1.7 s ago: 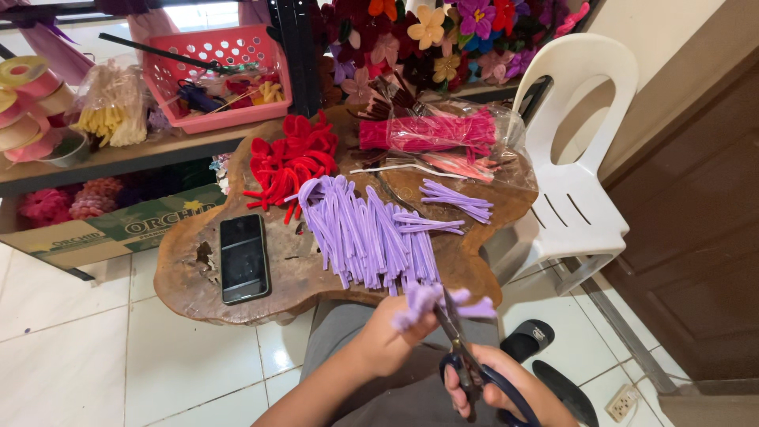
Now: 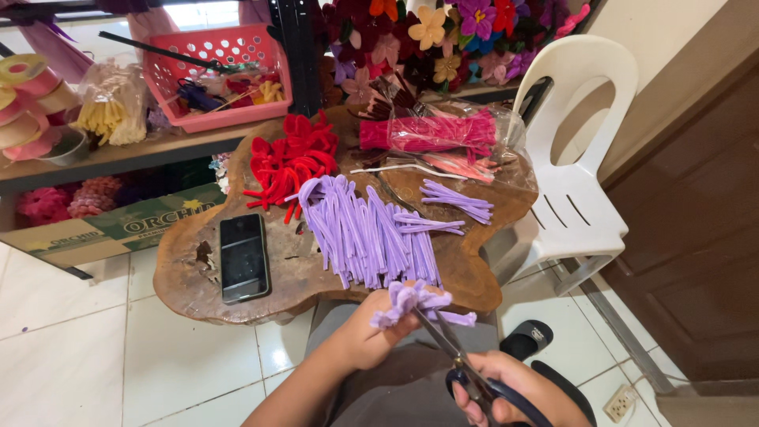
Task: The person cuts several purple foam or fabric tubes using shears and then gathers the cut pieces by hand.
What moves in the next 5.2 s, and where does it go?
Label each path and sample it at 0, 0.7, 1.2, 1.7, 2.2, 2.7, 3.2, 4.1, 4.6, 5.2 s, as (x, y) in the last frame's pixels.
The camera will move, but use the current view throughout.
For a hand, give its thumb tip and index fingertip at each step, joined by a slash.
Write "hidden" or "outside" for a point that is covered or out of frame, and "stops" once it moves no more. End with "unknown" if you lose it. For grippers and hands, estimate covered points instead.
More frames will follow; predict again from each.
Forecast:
dark-handled scissors: (465, 368) (487, 382) (584, 371) (469, 366) (466, 351) (467, 345) (461, 281) (437, 253) stops
bundle of purple fuzzy tubes: (415, 304) (455, 370) (432, 324) (416, 283) (436, 304) (452, 318) (384, 284) (409, 299) (424, 299) (411, 307)
left hand: (415, 318)/(441, 305) (451, 365)/(469, 337) (432, 338)/(444, 308) (397, 295)/(403, 254) (419, 307)/(421, 289) (428, 326)/(433, 307) (400, 287)/(411, 291) (425, 306)/(439, 307) (433, 313)/(435, 305) (425, 309)/(431, 324)
right hand: (494, 396)/(458, 402) (514, 417)/(447, 357) (589, 421)/(534, 405) (499, 398)/(465, 398) (496, 389)/(462, 387) (508, 381)/(475, 384) (448, 281)/(466, 281) (449, 282)/(435, 285) (434, 294)/(438, 297) (447, 298)/(441, 291)

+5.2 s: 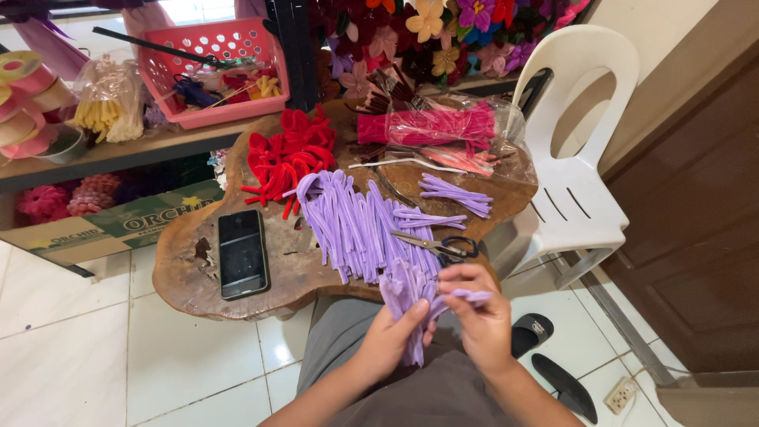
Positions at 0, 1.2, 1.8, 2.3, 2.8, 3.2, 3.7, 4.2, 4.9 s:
bundle of purple fuzzy tubes: (413, 302) (437, 313) (440, 310) (446, 308) (523, 293) (496, 310) (507, 322) (471, 318) (522, 319)
left hand: (427, 305)/(433, 320) (448, 335)/(440, 357) (442, 319)/(449, 341) (447, 321)/(453, 301) (400, 284)/(416, 291) (423, 326)/(459, 344) (437, 321)/(450, 327) (444, 325)/(426, 358) (420, 292)/(435, 315)
right hand: (449, 294)/(443, 287) (449, 312)/(451, 319) (456, 303)/(447, 304) (461, 291)/(454, 289) (546, 273)/(524, 276) (472, 316)/(469, 305) (463, 317)/(463, 309) (452, 321)/(456, 309) (530, 296)/(510, 304)

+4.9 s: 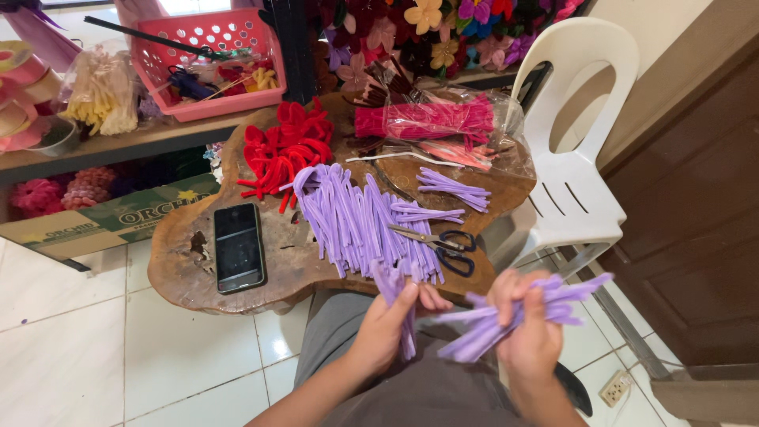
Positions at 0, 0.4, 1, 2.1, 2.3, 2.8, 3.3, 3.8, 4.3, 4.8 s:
bundle of purple fuzzy tubes: (519, 313) (457, 304) (456, 310) (444, 178) (447, 173) (453, 177) stops
small bunch of purple fuzzy tubes: hidden hidden hidden (433, 266) (412, 262) (389, 245) (379, 268) (395, 264) (401, 284) (382, 276)
left hand: (417, 287)/(432, 310) (432, 310)/(449, 346) (438, 323)/(462, 351) (442, 275)/(450, 289) (426, 266)/(435, 277) (408, 248)/(417, 259) (400, 266)/(410, 274) (406, 262)/(414, 246) (412, 271)/(421, 266) (396, 265)/(413, 273)
right hand: (528, 290)/(508, 298) (441, 317)/(432, 293) (439, 312)/(438, 305) (438, 162)/(435, 139) (435, 150)/(443, 133) (417, 202)/(416, 192) (420, 209)/(422, 206) (413, 266)/(412, 260) (463, 263)/(460, 243) (465, 272)/(472, 260)

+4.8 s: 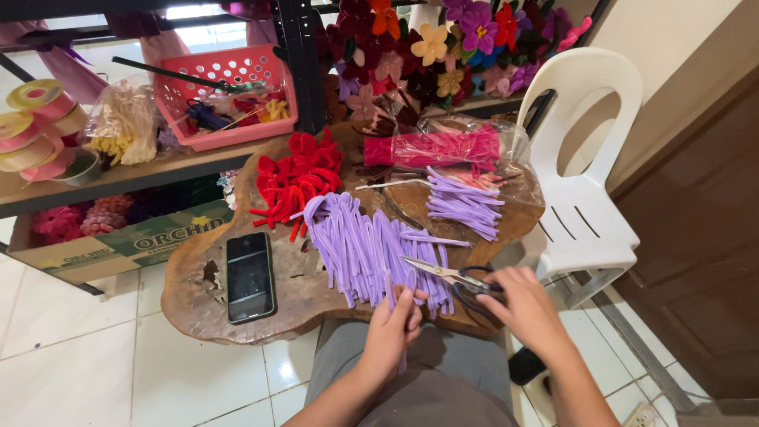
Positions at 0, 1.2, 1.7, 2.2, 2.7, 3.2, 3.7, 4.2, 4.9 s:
dark-handled scissors: (453, 278) (466, 358) (503, 340) (475, 350) (486, 340) (582, 319) (471, 277) (444, 274) (444, 274)
small bunch of purple fuzzy tubes: (395, 302) (408, 271) (391, 259) (421, 287) (462, 337) (433, 331) (415, 329) (434, 342) (426, 290)
left hand: (409, 291)/(427, 299) (415, 262)/(419, 258) (381, 241)/(393, 235) (432, 288)/(450, 293) (456, 343)/(459, 339) (429, 339)/(442, 325) (416, 298)/(437, 300) (442, 319)/(457, 330) (425, 289)/(435, 275)
right hand: (478, 298)/(484, 285) (479, 399)/(463, 371) (493, 386)/(485, 354) (511, 399)/(451, 370) (509, 374)/(459, 362) (578, 331)/(546, 319) (468, 297)/(484, 293) (448, 296)/(436, 294) (427, 310)/(425, 285)

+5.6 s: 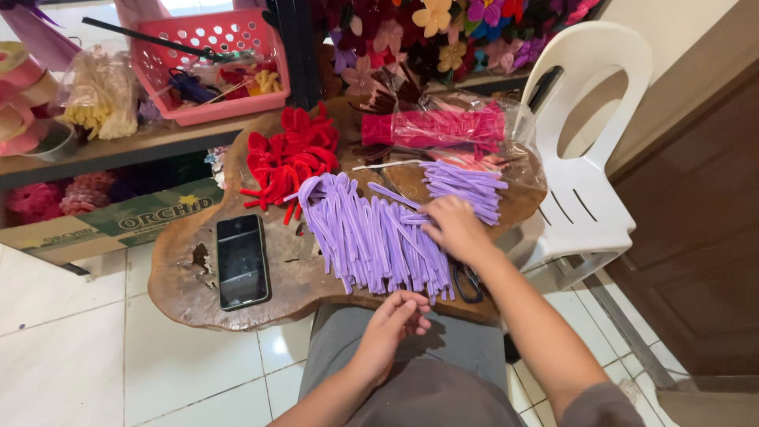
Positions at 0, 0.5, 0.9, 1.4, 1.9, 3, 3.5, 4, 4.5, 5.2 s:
bundle of folded purple fuzzy tubes: hidden (413, 215) (424, 220) (413, 285) (320, 302) (349, 303) (353, 298) (362, 269) (357, 289) (369, 284)
left hand: (413, 302)/(424, 303) (403, 297)/(414, 298) (393, 286)/(400, 280) (413, 267)/(423, 255) (313, 269)/(325, 273) (341, 268)/(351, 275) (356, 274)/(359, 272) (365, 249)/(361, 238) (368, 262)/(369, 260) (387, 265)/(396, 258)
right hand: (423, 226)/(423, 213) (406, 219)/(418, 224) (412, 229)/(413, 224) (411, 278)/(408, 278) (391, 283)/(391, 286) (386, 267)/(389, 261) (385, 271)/(394, 275) (395, 301)/(400, 300) (407, 275)/(412, 277) (394, 301)/(401, 301)

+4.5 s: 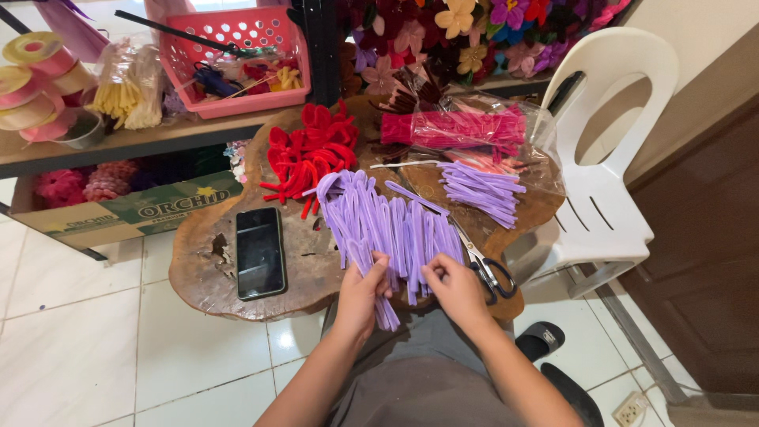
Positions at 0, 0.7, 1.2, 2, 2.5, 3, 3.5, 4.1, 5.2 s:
bundle of folded purple fuzzy tubes: (372, 285) (386, 280) (359, 278) (357, 278) (360, 280) (353, 276) (353, 275) (370, 284) (344, 289)
left hand: (385, 259)/(386, 257) (405, 262)/(413, 255) (365, 248)/(374, 246) (364, 250)/(374, 245) (372, 256)/(376, 255) (365, 253)/(371, 252) (362, 256)/(369, 254) (380, 270)/(390, 262) (361, 281)/(365, 273)
right hand: (423, 273)/(427, 276) (409, 298)/(416, 299) (401, 267)/(409, 266) (399, 274)/(405, 275) (408, 271)/(412, 271) (396, 244)/(401, 240) (400, 191)/(401, 190) (387, 238)/(389, 237) (371, 196)/(368, 190)

